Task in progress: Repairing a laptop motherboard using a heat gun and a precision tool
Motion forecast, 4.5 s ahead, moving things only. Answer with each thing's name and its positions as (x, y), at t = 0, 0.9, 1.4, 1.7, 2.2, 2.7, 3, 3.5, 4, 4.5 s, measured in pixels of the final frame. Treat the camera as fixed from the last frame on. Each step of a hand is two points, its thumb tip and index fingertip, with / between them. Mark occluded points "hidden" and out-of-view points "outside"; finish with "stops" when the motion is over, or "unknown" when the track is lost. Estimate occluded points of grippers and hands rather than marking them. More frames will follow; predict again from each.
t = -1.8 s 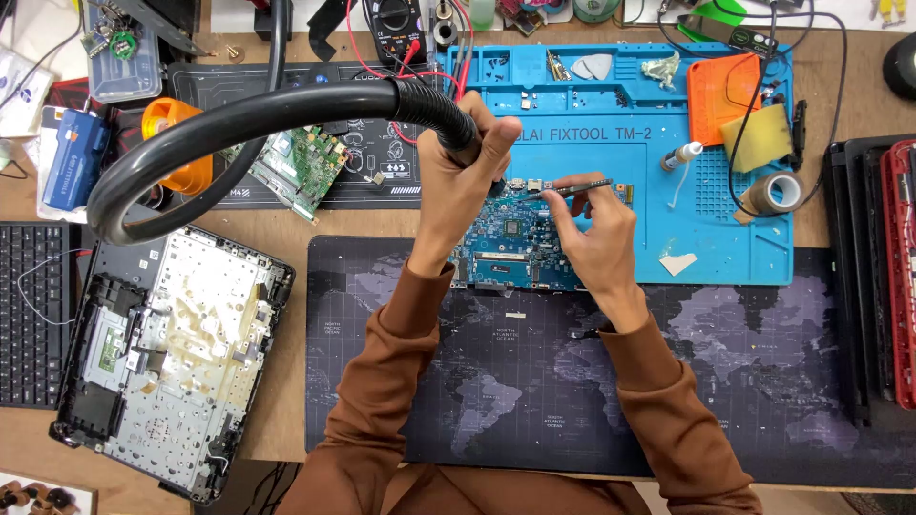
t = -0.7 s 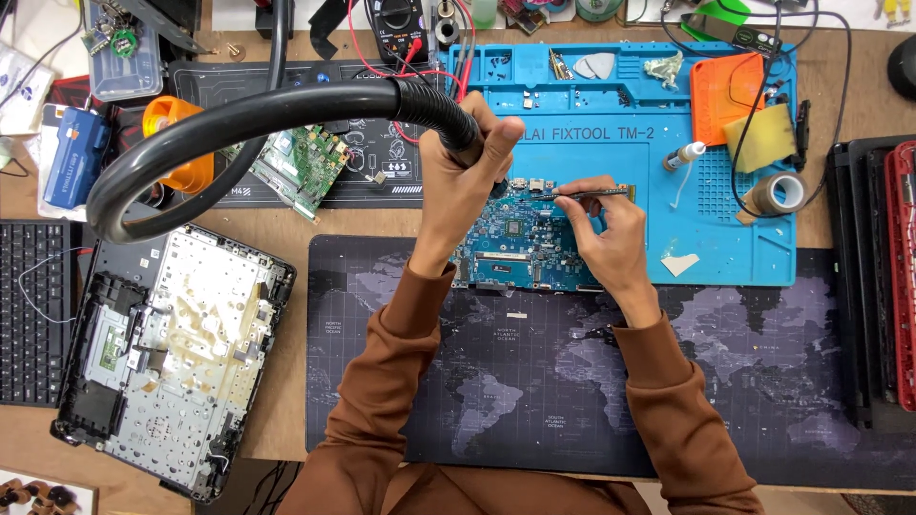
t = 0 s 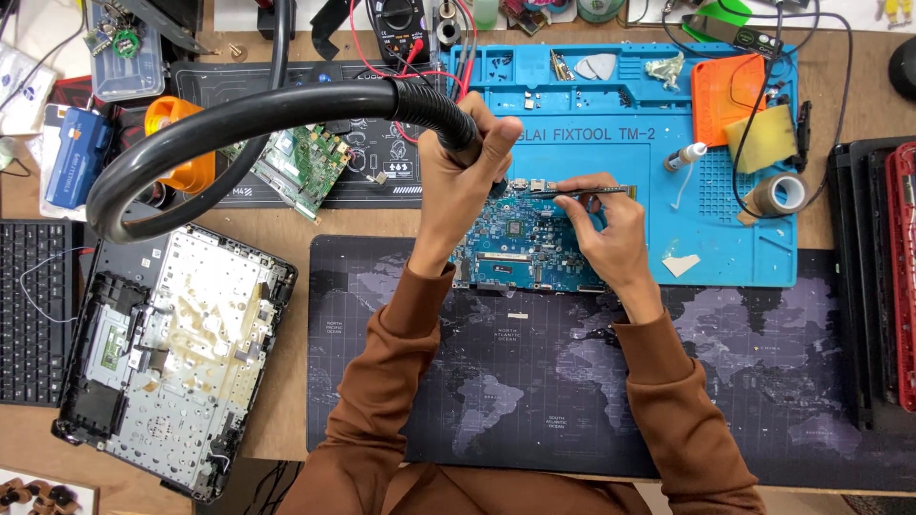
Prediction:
black hot air gun with hose: (458, 140) (462, 140) (458, 140) (452, 135) (422, 98) (421, 90) (417, 99) (418, 161) (423, 170) (466, 142)
metal precision tweezers: (584, 192) (573, 190) (571, 190) (579, 187) (561, 91) (552, 81) (560, 87) (593, 182) (598, 191) (594, 196)
left hand: (516, 128)/(485, 155) (517, 128)/(488, 155) (513, 127)/(485, 155) (503, 123)/(484, 149) (452, 63)/(444, 93) (446, 56)/(444, 81) (443, 66)/(441, 92) (436, 121)/(446, 155) (437, 122)/(450, 162) (521, 125)/(504, 157)
right hand: (560, 197)/(560, 189) (549, 196)/(552, 188) (549, 196)/(550, 188) (557, 192)/(556, 185) (546, 96)/(546, 93) (535, 86)/(537, 82) (545, 90)/(545, 86) (606, 177)/(584, 173) (607, 188)/(595, 184) (577, 194)/(579, 188)

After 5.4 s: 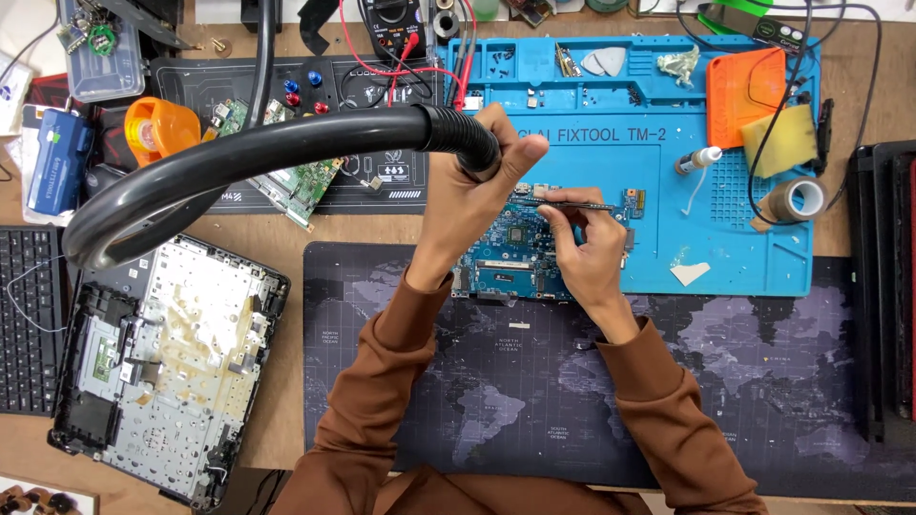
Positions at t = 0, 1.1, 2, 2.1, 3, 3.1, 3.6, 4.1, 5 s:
black hot air gun with hose: (477, 152) (480, 152) (489, 151) (494, 151) (494, 151) (493, 150) (486, 149) (495, 150) (474, 150)
left hand: (544, 138)/(510, 172) (546, 138)/(512, 173) (551, 138)/(523, 176) (556, 138)/(528, 176) (555, 138)/(530, 176) (557, 136)/(531, 175) (550, 135)/(525, 173) (557, 137)/(534, 176) (535, 138)/(496, 171)

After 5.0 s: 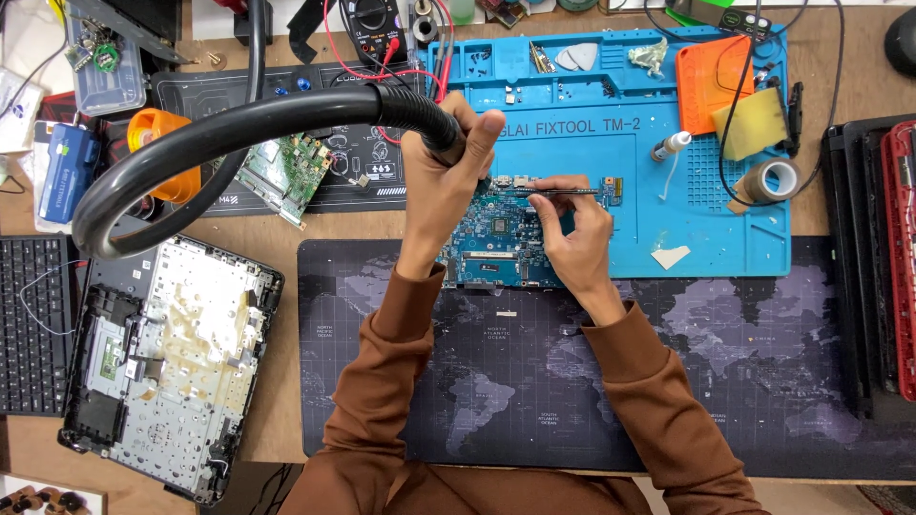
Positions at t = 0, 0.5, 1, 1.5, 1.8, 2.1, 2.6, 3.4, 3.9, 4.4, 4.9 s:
left hand: (496, 121)/(466, 156) (514, 125)/(486, 158) (506, 120)/(478, 155) (510, 120)/(480, 153) (509, 120)/(479, 153) (507, 120)/(477, 155) (507, 121)/(480, 157) (503, 120)/(476, 156) (503, 123)/(476, 158) (500, 119)/(470, 155) (505, 128)/(476, 163)

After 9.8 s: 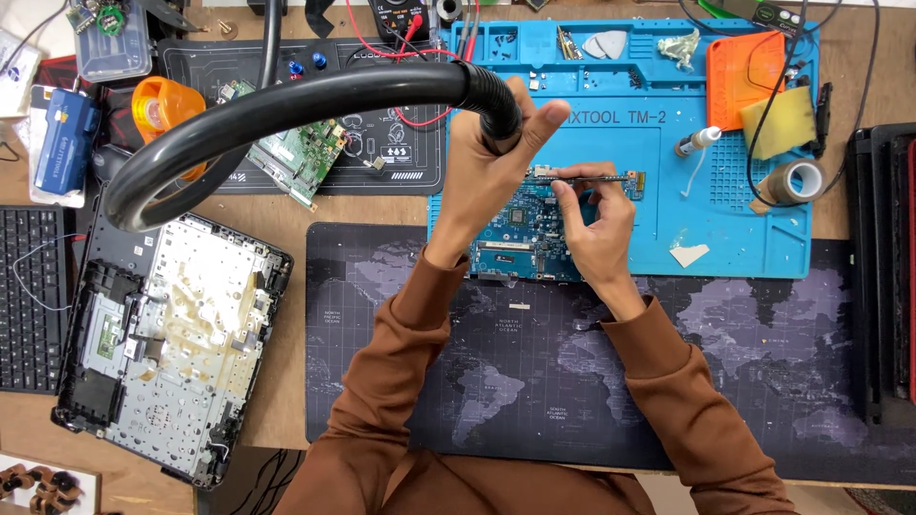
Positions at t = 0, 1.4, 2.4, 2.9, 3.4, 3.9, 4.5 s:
black hot air gun with hose: (499, 122) (476, 119) (493, 120) (493, 120) (490, 119) (495, 121) (486, 117)
left hand: (558, 113)/(519, 147) (533, 104)/(499, 141) (551, 113)/(513, 146) (553, 111)/(512, 145) (552, 109)/(513, 147) (556, 111)/(514, 148) (545, 105)/(507, 141)

